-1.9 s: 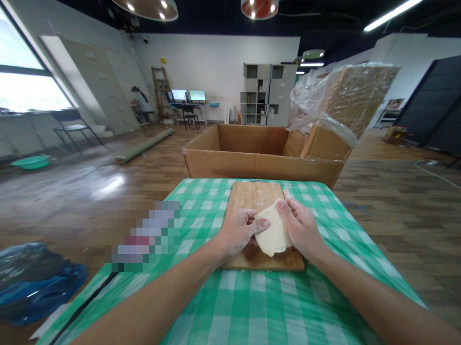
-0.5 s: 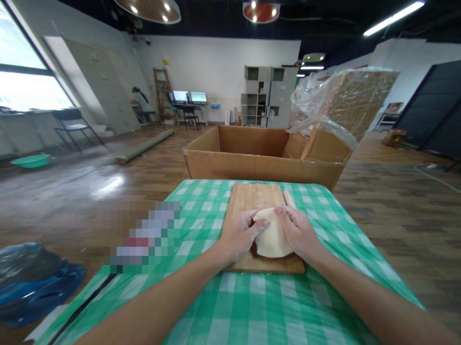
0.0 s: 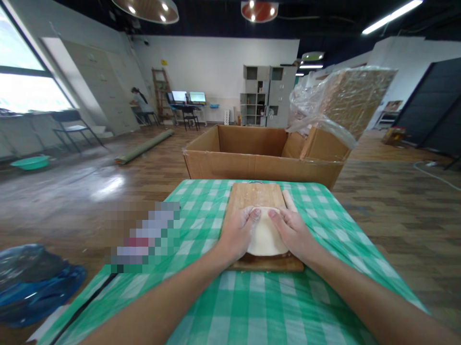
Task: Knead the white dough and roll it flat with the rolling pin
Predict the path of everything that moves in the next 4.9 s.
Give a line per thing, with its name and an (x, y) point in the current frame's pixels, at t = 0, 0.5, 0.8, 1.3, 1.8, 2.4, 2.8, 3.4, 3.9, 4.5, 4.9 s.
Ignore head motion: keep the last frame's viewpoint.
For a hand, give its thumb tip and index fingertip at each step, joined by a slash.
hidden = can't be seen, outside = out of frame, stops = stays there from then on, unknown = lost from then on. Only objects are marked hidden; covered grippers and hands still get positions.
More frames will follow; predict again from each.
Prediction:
white dough piece: (266, 234) (264, 233) (269, 234) (270, 244) (267, 242) (267, 249) (268, 235) (273, 240) (265, 240) (266, 236) (268, 225)
left hand: (264, 210)/(268, 220) (265, 210)/(266, 223) (266, 211)/(267, 226) (268, 213)/(266, 227) (264, 211)/(260, 234) (265, 213)/(266, 229) (268, 213)/(266, 227) (274, 222)/(269, 231) (260, 208)/(260, 221) (264, 209)/(266, 220) (264, 207)/(264, 221)
right hand: (271, 211)/(264, 221) (274, 209)/(267, 224) (274, 207)/(267, 224) (270, 211)/(268, 230) (267, 213)/(269, 234) (267, 217)/(266, 236) (274, 208)/(270, 225) (272, 210)/(274, 223) (263, 221)/(272, 237) (263, 219)/(264, 228) (272, 210)/(268, 221)

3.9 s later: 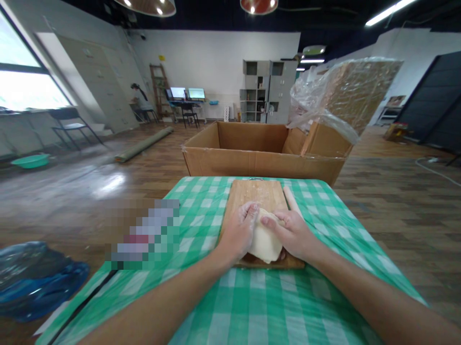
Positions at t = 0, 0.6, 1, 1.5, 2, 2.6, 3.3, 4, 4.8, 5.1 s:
white dough piece: (265, 237) (266, 233) (269, 221) (276, 225) (274, 225) (273, 228) (269, 223) (271, 224) (273, 234) (273, 227)
left hand: (260, 204)/(260, 218) (264, 206)/(266, 217) (264, 204)/(265, 217) (271, 212)/(271, 224) (271, 210)/(273, 218) (272, 211)/(271, 222) (262, 206)/(262, 220) (271, 213)/(274, 220) (271, 213)/(270, 223) (268, 208)/(270, 218)
right hand: (263, 218)/(272, 234) (263, 216)/(264, 225) (272, 207)/(268, 218) (280, 201)/(275, 214) (279, 203)/(274, 211) (277, 202)/(277, 214) (263, 227)/(262, 221) (276, 203)/(270, 215) (272, 207)/(273, 221) (281, 199)/(277, 215)

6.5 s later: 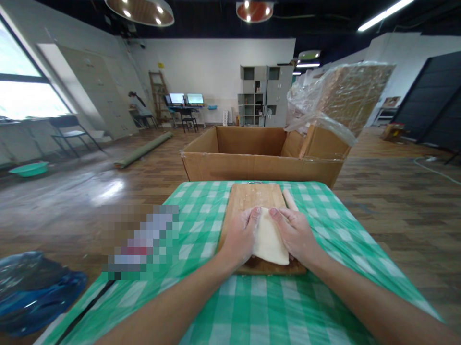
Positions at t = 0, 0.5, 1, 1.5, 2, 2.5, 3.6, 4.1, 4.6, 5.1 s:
white dough piece: (269, 238) (273, 228) (274, 237) (270, 241) (269, 238) (265, 245) (266, 242) (268, 246) (266, 243) (265, 237)
left hand: (262, 208)/(265, 225) (262, 209)/(264, 224) (269, 216)/(270, 226) (270, 219)/(270, 226) (268, 216)/(266, 222) (265, 216)/(263, 228) (270, 219)/(269, 228) (270, 220)/(268, 230) (266, 217)/(266, 224) (259, 212)/(265, 215)
right hand: (272, 208)/(267, 224) (282, 204)/(275, 220) (275, 208)/(277, 224) (270, 216)/(269, 219) (269, 217)/(268, 220) (264, 225)/(263, 223) (268, 219)/(270, 225) (269, 216)/(271, 232) (264, 223)/(269, 237) (267, 219)/(270, 232)

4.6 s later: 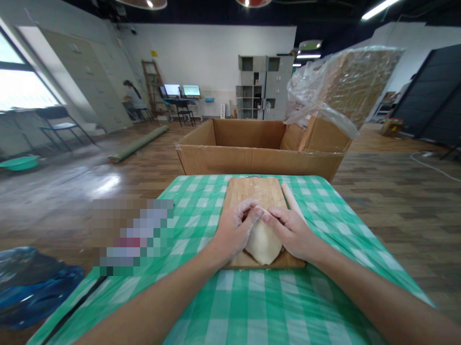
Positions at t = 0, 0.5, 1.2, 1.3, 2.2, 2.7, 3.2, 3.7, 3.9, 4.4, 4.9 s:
white dough piece: (264, 238) (264, 232) (265, 232) (265, 236) (267, 232) (269, 239) (270, 247) (270, 244) (267, 239) (266, 234) (266, 230)
left hand: (264, 210)/(264, 218) (258, 205)/(264, 209) (266, 211)/(267, 213) (269, 215)/(268, 211) (269, 212)/(267, 215) (272, 218)/(266, 225) (274, 225)/(276, 234) (273, 222)/(274, 230) (271, 219)/(270, 228) (267, 214)/(267, 221) (264, 209)/(267, 216)
right hand: (263, 217)/(268, 231) (265, 213)/(269, 226) (267, 212)/(265, 220) (266, 212)/(265, 220) (269, 209)/(273, 224) (267, 212)/(272, 227) (269, 210)/(276, 228) (271, 209)/(274, 225) (271, 209)/(271, 224) (270, 208)/(268, 224) (270, 209)/(272, 224)

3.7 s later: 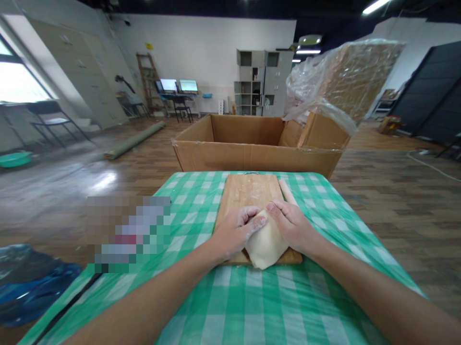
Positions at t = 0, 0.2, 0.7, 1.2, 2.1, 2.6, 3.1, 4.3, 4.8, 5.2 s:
white dough piece: (267, 241) (264, 236) (263, 231) (263, 227) (262, 223) (262, 227) (262, 225) (259, 220) (261, 224) (262, 226)
left hand: (270, 219)/(271, 227) (268, 216)/(267, 224) (264, 211)/(265, 218) (261, 206)/(264, 213) (267, 217)/(266, 213) (270, 223)/(266, 216) (268, 217)/(267, 212) (265, 212)/(264, 206) (267, 217)/(266, 210) (270, 221)/(269, 212)

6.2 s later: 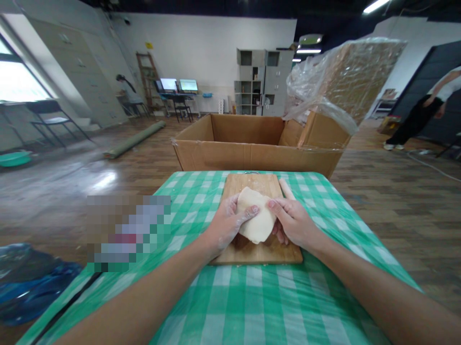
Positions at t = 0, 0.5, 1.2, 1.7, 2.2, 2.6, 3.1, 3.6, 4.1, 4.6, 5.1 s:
white dough piece: (257, 216) (256, 212) (255, 209) (255, 211) (258, 216) (260, 218) (265, 229) (266, 235) (264, 232) (263, 236) (263, 238)
left hand: (262, 208)/(261, 201) (260, 205)/(258, 199) (258, 203)/(258, 197) (259, 204)/(259, 197) (263, 210)/(262, 202) (257, 199)/(262, 204) (265, 209)/(264, 221) (266, 211)/(263, 223) (266, 210)/(260, 223) (265, 212)/(261, 224) (266, 213)/(262, 226)
right hand: (269, 201)/(271, 220) (270, 200)/(272, 219) (274, 194)/(274, 214) (269, 201)/(272, 217) (270, 201)/(273, 218) (268, 201)/(272, 218) (266, 205)/(266, 219) (269, 204)/(274, 222) (269, 200)/(269, 220) (264, 211)/(267, 228) (263, 212)/(264, 230)

